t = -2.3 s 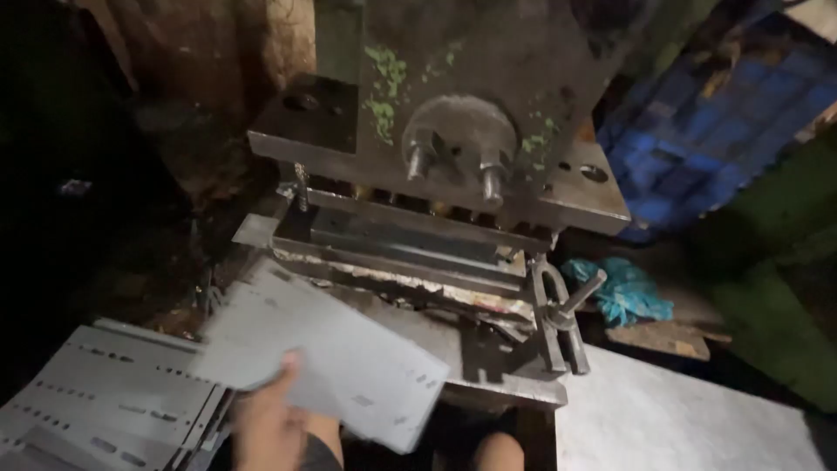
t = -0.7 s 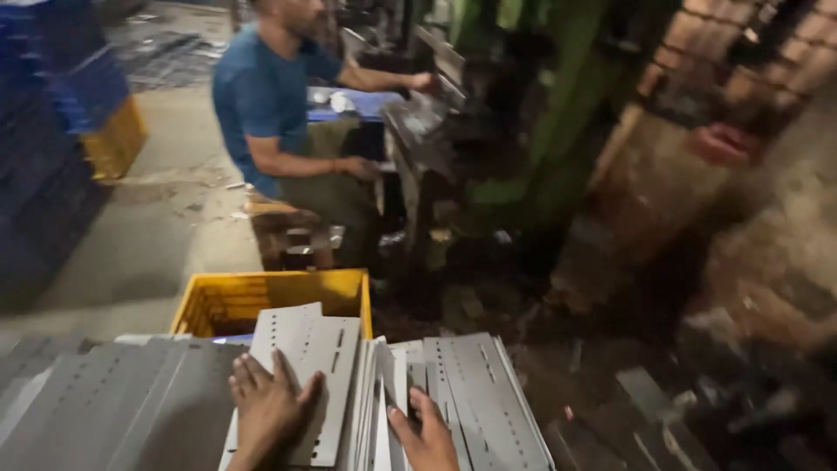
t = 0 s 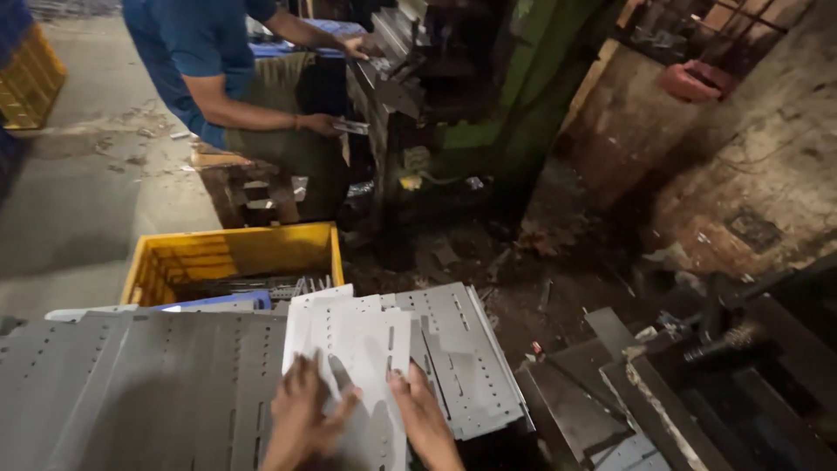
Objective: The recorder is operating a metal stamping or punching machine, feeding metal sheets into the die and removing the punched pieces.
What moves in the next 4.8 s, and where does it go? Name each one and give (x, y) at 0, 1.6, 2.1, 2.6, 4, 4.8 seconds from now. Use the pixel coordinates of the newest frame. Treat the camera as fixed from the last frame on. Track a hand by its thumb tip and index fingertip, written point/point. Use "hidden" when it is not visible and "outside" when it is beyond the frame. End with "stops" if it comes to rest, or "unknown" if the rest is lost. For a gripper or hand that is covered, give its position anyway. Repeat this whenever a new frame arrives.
stack of grey perforated metal sheets: (351, 379) (432, 362) outside outside outside outside
left hand: (355, 397)/(310, 354) (389, 426)/(383, 397) outside outside outside (645, 421)/(649, 416)
right hand: (389, 379)/(397, 365) (493, 454)/(487, 405) unknown

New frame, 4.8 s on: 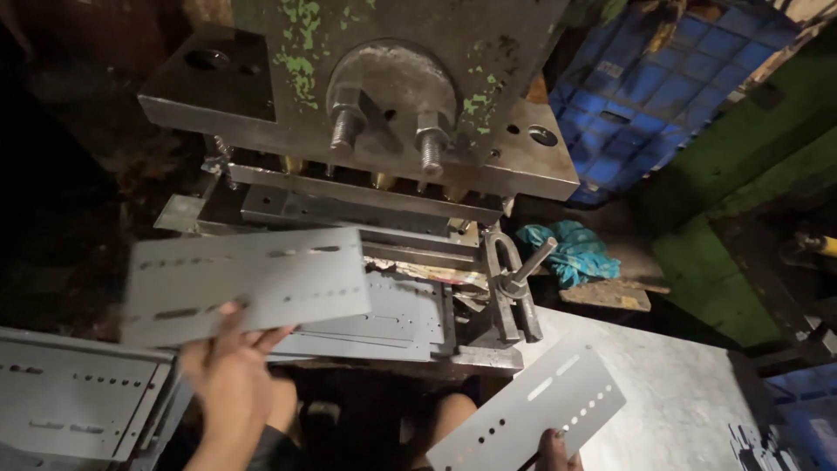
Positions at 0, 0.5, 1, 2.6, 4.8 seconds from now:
grey perforated metal sheet: hidden hidden (407, 406) (370, 230) (388, 376)
grey perforated metal sheet: (246, 285) (367, 235) (368, 231) (442, 365) (383, 230)
left hand: (232, 306)/(240, 295) (365, 242)/(375, 256) (366, 448)/(381, 433) (386, 366)/(414, 355) (338, 410)/(361, 385)

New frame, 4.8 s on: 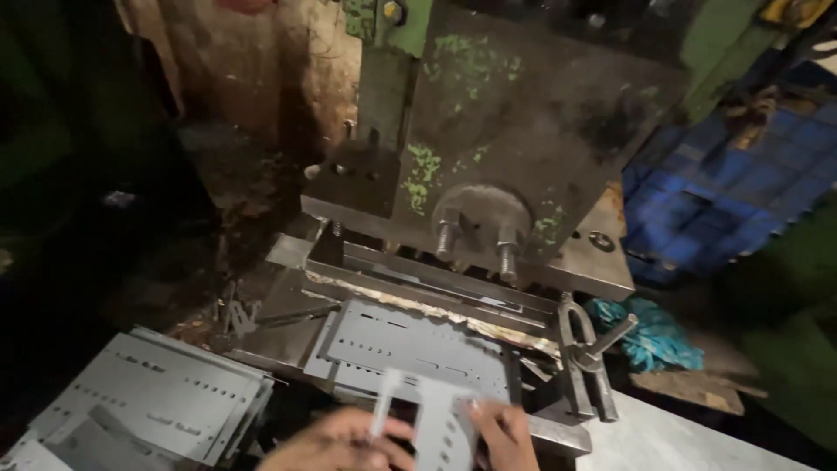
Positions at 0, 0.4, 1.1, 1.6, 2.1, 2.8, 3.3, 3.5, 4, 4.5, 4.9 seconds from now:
grey perforated metal sheet: (425, 425) (328, 331) (425, 281) (425, 281) (479, 446) outside hidden hidden hidden hidden hidden
grey perforated metal sheet: (438, 284) (426, 291) outside outside hidden hidden hidden hidden hidden hidden hidden
grey perforated metal sheet: hidden hidden hidden (279, 326) (413, 283) (417, 277) (425, 296) (437, 440) (444, 438) (336, 359) (338, 302)
grey perforated metal sheet: hidden hidden hidden hidden hidden (347, 359) (346, 310) (425, 268) (428, 271) (428, 271) (428, 260)
left hand: (379, 450)/(399, 430) (298, 346)/(306, 320) (410, 384)/(413, 336) (270, 345)/(270, 326) (394, 294)/(394, 292) (318, 392)/(368, 369) (333, 347)/(342, 329) (415, 279)/(427, 296) (408, 455)/(439, 452) (299, 383)/(317, 351) (318, 321)/(316, 296)
right hand: (478, 408)/(475, 407) (480, 314)/(460, 327) unknown

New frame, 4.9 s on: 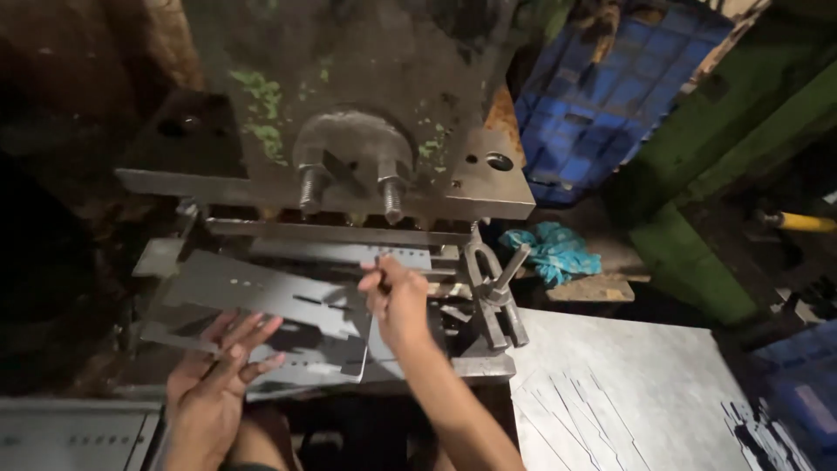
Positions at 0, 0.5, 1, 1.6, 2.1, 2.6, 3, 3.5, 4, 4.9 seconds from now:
grey perforated metal sheet: (262, 318) (343, 270) (349, 279) (352, 284) (613, 446) (600, 448) (591, 449) hidden hidden hidden
grey perforated metal sheet: (340, 254) (391, 339) (443, 426) (275, 364) (358, 276) (358, 276) (362, 284) (365, 396) (592, 395) (621, 435)
left hand: (239, 345)/(235, 317) (340, 273)/(350, 282) (385, 448)/(405, 441) (238, 410)/(247, 369) (330, 282)/(340, 294) (331, 281)/(341, 287) (340, 285)/(348, 290) (325, 406)/(337, 411) (383, 405)/(377, 356) (363, 429)/(377, 348)

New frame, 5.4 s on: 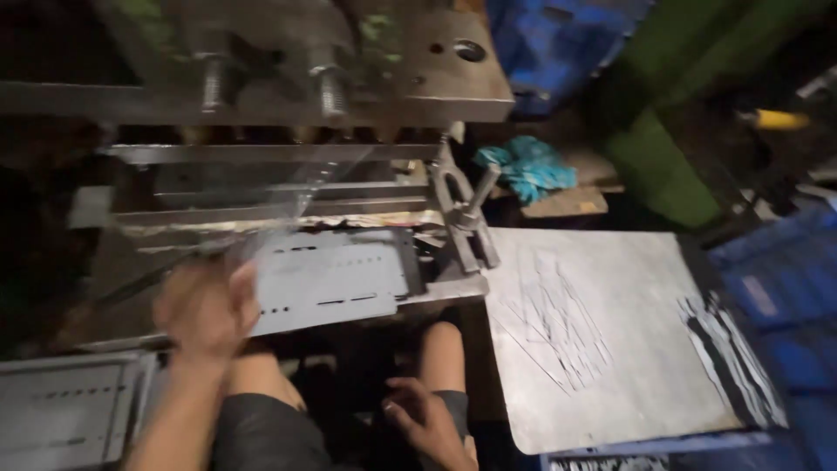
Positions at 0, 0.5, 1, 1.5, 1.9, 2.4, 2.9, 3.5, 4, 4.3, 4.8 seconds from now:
grey perforated metal sheet: (281, 216) (260, 187) (291, 182) (291, 182) (283, 192) (343, 402) (373, 390) (201, 269) (200, 288) (267, 188) (275, 185)
grey perforated metal sheet: hidden hidden (304, 284) (262, 255) (186, 307) (300, 194) (300, 194) (276, 198) (284, 198) (318, 333) (379, 389)
left hand: (260, 268)/(261, 255) (273, 194)/(295, 202) (345, 283)/(327, 244) (236, 301)/(256, 279) (184, 352)/(192, 359) (311, 223)/(335, 242) (326, 389)/(358, 345) (191, 306)/(188, 269) (190, 311)/(183, 277) (257, 207)/(272, 206) (347, 324)/(381, 334)
right hand: (389, 407)/(390, 383) (361, 406)/(358, 386) (369, 398)/(366, 381) (379, 369)/(371, 358) (353, 200)/(343, 218) (435, 390)/(419, 383) (405, 314)/(398, 324) (346, 207)/(335, 224) (364, 208)/(357, 219) (421, 320)/(408, 340) (447, 318)/(429, 319)

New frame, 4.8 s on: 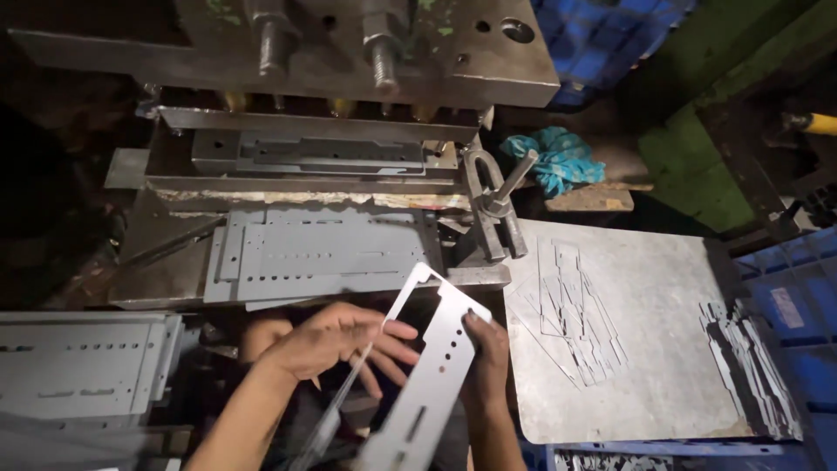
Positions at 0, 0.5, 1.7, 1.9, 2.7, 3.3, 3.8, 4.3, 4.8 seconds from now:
grey perforated metal sheet: (399, 379) (318, 322) (328, 168) (328, 168) (328, 168) (352, 179) (589, 346) (569, 319) (569, 319)
grey perforated metal sheet: hidden hidden (324, 272) (326, 247) (198, 285) (245, 196) (320, 164) (320, 164) (337, 236)
grey perforated metal sheet: hidden hidden hidden hidden hidden hidden (324, 261) (209, 263) (238, 197)
left hand: (377, 312)/(407, 326) (286, 348)/(303, 300) (322, 317)/(351, 270) (306, 263)/(330, 239) (162, 297)/(160, 279) (234, 230)/(244, 232) (361, 296)/(349, 240) (188, 300)/(193, 295) (230, 256)/(233, 243)
right hand: (473, 316)/(455, 315) (379, 213)/(373, 200) (495, 360)/(489, 349) (442, 316)/(431, 309) (395, 318)/(384, 316) (422, 212)/(398, 222) (620, 402)/(606, 392) (423, 324)/(416, 307) (400, 238)/(406, 224)

